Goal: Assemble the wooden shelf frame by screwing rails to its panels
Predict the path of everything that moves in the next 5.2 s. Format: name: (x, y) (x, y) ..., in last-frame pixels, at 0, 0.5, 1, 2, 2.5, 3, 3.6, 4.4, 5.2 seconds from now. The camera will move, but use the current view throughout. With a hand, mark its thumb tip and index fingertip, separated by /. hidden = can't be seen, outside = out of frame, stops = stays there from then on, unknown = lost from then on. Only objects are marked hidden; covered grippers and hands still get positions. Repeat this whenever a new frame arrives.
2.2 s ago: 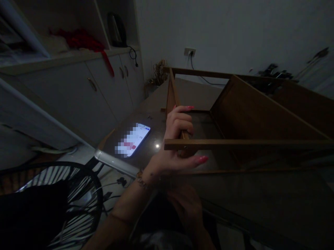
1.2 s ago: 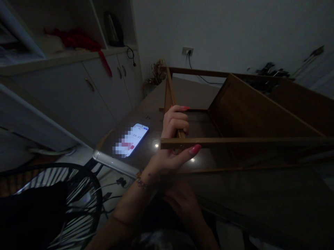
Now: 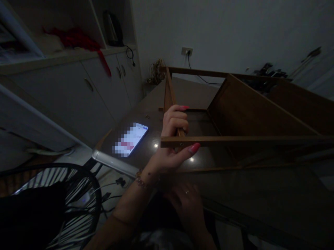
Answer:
wooden shelf frame: (242, 122) (242, 121) (239, 120) (241, 121) (243, 121) (242, 122) (239, 120) (234, 118) (232, 119)
left hand: (201, 152)/(188, 134) (202, 151)/(188, 134) (201, 151)/(188, 134) (201, 149)/(188, 134) (201, 149)/(189, 133) (200, 149)/(188, 134) (178, 179)/(165, 126) (195, 158)/(185, 114) (194, 160)/(186, 120)
right hand: (169, 193)/(171, 193) (166, 194)/(162, 187) (166, 194)/(159, 183) (166, 196)/(157, 191) (170, 190)/(174, 197) (166, 194)/(163, 185) (166, 197)/(163, 185) (165, 194)/(165, 189) (164, 194)/(155, 189)

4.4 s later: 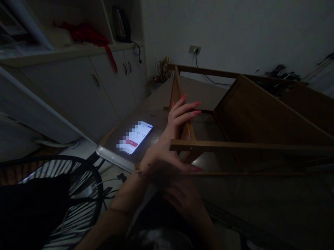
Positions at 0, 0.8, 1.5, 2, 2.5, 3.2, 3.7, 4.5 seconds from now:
left hand: (202, 163)/(194, 115) (202, 165)/(195, 122) (200, 170)/(197, 124) (201, 168)/(197, 123) (201, 170)/(197, 123) (201, 171)/(196, 122) (200, 170)/(196, 123) (200, 173)/(196, 123)
right hand: (167, 195)/(167, 190) (166, 195)/(157, 189) (171, 191)/(174, 196) (171, 196)/(168, 191) (173, 198)/(167, 188) (167, 196)/(157, 188) (171, 196)/(168, 192) (168, 195)/(162, 184)

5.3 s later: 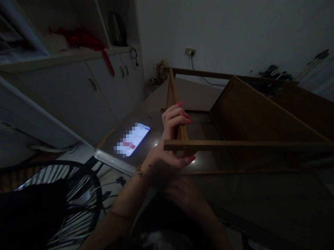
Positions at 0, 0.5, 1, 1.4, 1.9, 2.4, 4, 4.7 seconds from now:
left hand: (195, 167)/(190, 124) (194, 173)/(190, 124) (196, 170)/(191, 124) (197, 164)/(191, 124) (195, 171)/(190, 124) (193, 174)/(190, 124) (198, 164)/(190, 124) (196, 164)/(189, 124)

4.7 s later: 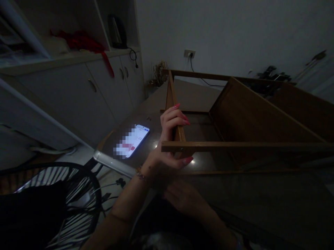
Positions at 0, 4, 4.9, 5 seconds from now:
red screwdriver: hidden (230, 197) (249, 169) (248, 171)
left hand: (194, 165)/(187, 125) (195, 167)/(173, 124) (174, 149)/(162, 126) (172, 146)/(159, 124)
right hand: (165, 196)/(165, 195) (233, 204)/(220, 191) (260, 174)/(242, 165) (257, 175)/(238, 166)

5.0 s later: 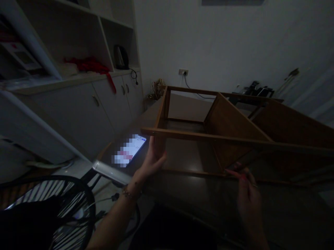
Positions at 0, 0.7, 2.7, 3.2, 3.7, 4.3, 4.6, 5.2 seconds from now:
wooden shelf frame: (232, 136) (225, 136) stops
red screwdriver: (236, 174) (224, 173) (222, 177) (222, 176) (226, 181) (257, 203) (245, 204) (249, 202)
left hand: (166, 153)/(154, 133) (157, 138)/(148, 123) unknown
right hand: (242, 177)/(228, 171) (229, 176)/(217, 171) (227, 182)/(219, 177) (225, 182)/(221, 176) (228, 188)/(226, 182) (253, 205)/(245, 201) (242, 206)/(233, 198) (236, 195)/(224, 184)

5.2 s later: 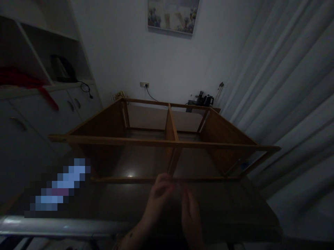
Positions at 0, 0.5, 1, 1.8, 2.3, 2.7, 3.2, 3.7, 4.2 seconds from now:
wooden shelf frame: (172, 140) (172, 140) (172, 140) (176, 145) (181, 151) (182, 152) (183, 152) stops
red screwdriver: (195, 195) (197, 191) (199, 187) (203, 198) (209, 210) (210, 215) (215, 221) (211, 209) (213, 211)
left hand: (174, 186)/(175, 189) (181, 188)/(184, 190) (162, 172)/(165, 171) (167, 193)/(173, 179) (169, 203)/(174, 191) (171, 204)/(173, 194) (172, 206)/(175, 199) (170, 206)/(175, 198) (172, 209)/(176, 198)
right hand: (184, 193)/(178, 185) (183, 193)/(177, 190) (189, 179)/(183, 180) (187, 187)/(183, 187) (191, 197)/(187, 202) (192, 205)/(187, 201) (185, 217)/(183, 213) (186, 209)/(182, 210) (188, 212)/(181, 209)

